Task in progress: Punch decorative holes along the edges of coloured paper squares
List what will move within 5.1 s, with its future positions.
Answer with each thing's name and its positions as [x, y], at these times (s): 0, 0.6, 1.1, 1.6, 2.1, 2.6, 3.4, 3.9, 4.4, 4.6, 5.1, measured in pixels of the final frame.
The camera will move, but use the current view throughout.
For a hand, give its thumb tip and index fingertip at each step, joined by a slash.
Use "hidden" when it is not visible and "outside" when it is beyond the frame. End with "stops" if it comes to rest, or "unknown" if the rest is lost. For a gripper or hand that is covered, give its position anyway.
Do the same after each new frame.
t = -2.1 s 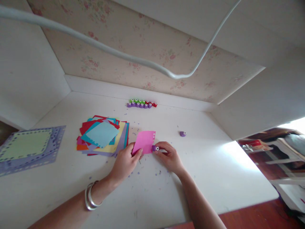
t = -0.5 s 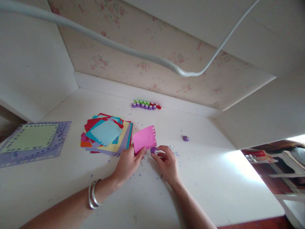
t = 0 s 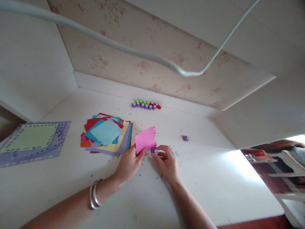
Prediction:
pink paper square: [146, 140] [147, 141] [146, 140] [146, 141] [145, 142] [146, 144] [143, 144] [143, 146] stops

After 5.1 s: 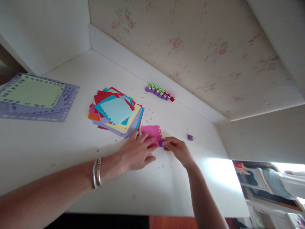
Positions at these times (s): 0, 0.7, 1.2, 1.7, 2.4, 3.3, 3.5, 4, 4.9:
pink paper square: [152, 135] [152, 134] [152, 134] [156, 136] [156, 136] [156, 136] [156, 136] [156, 136] [158, 137]
purple craft punch: [162, 144] [162, 144] [165, 145] [175, 148] [209, 145] [198, 139] [201, 140] stops
purple craft punch: [167, 98] [167, 98] [167, 98] [167, 98] [167, 98] [167, 98] [167, 98] [167, 98] [173, 135]
left hand: [156, 158]/[159, 146] [156, 158]/[157, 147] [156, 158]/[159, 147] [156, 157]/[158, 147] [157, 156]/[159, 146] [155, 155]/[160, 145] [151, 145]/[156, 140] [145, 144]/[154, 139] [154, 139]/[156, 129]
right hand: [165, 143]/[163, 141] [163, 142]/[163, 143] [167, 145]/[164, 144] [177, 146]/[175, 144] [205, 146]/[205, 140] [198, 141]/[198, 134] [202, 132]/[199, 127] [172, 102]/[170, 94] [178, 139]/[179, 133]

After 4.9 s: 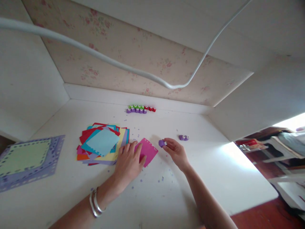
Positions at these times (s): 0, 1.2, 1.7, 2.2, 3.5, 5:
pink paper square: [147, 151] [147, 145] [147, 146] [147, 146] stops
purple craft punch: [162, 143] [160, 152] [161, 145] stops
left hand: [144, 155]/[143, 145] [145, 143]/[143, 144] [145, 144]/[142, 147] [145, 144]/[143, 147] [145, 146]/[143, 147] [146, 147]/[144, 148]
right hand: [164, 146]/[164, 140] [163, 154]/[159, 149] [161, 148]/[161, 143] stops

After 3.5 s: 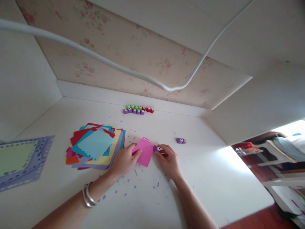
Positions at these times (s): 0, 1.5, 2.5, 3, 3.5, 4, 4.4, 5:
pink paper square: [143, 151] [144, 152] [144, 152] [144, 156] [143, 158] stops
purple craft punch: [156, 149] [157, 149] [157, 149] [153, 150] [151, 151] stops
left hand: [140, 149]/[139, 150] [141, 150]/[140, 151] [141, 151]/[141, 151] [144, 156]/[142, 142] [148, 171]/[149, 163] [147, 172]/[149, 166] stops
right hand: [156, 152]/[157, 147] [158, 152]/[157, 148] [157, 153]/[156, 148] [158, 151]/[155, 147] [153, 151]/[151, 150] [153, 151]/[152, 151] [153, 152]/[153, 151] [154, 153]/[154, 152]

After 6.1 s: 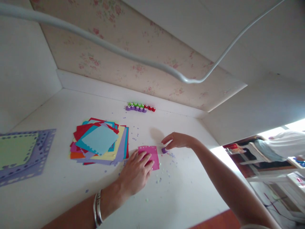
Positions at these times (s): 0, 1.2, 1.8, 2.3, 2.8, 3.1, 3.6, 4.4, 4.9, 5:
purple craft punch: [164, 150] [176, 138] stops
purple craft punch: [144, 110] [144, 110] [144, 110] [146, 112] [160, 136] [161, 148] [160, 148] [159, 149] [157, 150] [156, 151]
left hand: [152, 169]/[155, 163] [152, 169]/[155, 162] [152, 169]/[155, 162] [152, 168]/[155, 162] [149, 156]/[150, 150] [148, 156]/[148, 146] [148, 149]/[149, 149] [148, 150]/[148, 149] [149, 154]/[150, 147] [151, 160]/[152, 153]
right hand: [166, 147]/[162, 144] [179, 138]/[175, 139] [160, 123]/[157, 120] [148, 113]/[145, 110] [162, 137]/[162, 134] [163, 148]/[162, 145] [161, 150]/[160, 145] [159, 152]/[157, 148] [161, 148]/[157, 146] [161, 146]/[157, 146]

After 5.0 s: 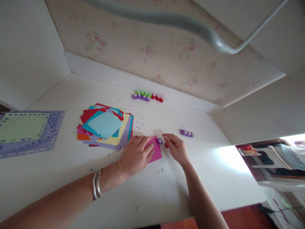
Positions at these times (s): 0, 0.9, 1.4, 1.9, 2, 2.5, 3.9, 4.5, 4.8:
purple craft punch: [160, 141] [157, 141] [157, 141] [158, 142] [159, 143] [171, 141] [193, 135] stops
purple craft punch: [148, 99] [148, 99] [148, 99] [148, 99] [148, 99] [148, 99] [148, 99] [154, 112] [168, 132]
left hand: [153, 150]/[155, 143] [153, 157]/[155, 148] [153, 157]/[154, 148] [153, 158]/[155, 149] [153, 158]/[155, 149] [153, 157]/[155, 149] [153, 154]/[155, 145] [148, 144]/[145, 138] [147, 141]/[147, 141]
right hand: [165, 137]/[161, 137] [159, 140]/[158, 139] [157, 140]/[158, 140] [159, 141]/[158, 140] [161, 141]/[160, 141] [171, 142]/[170, 139] [155, 106]/[152, 100] [156, 113]/[153, 111] [170, 134]/[169, 130]

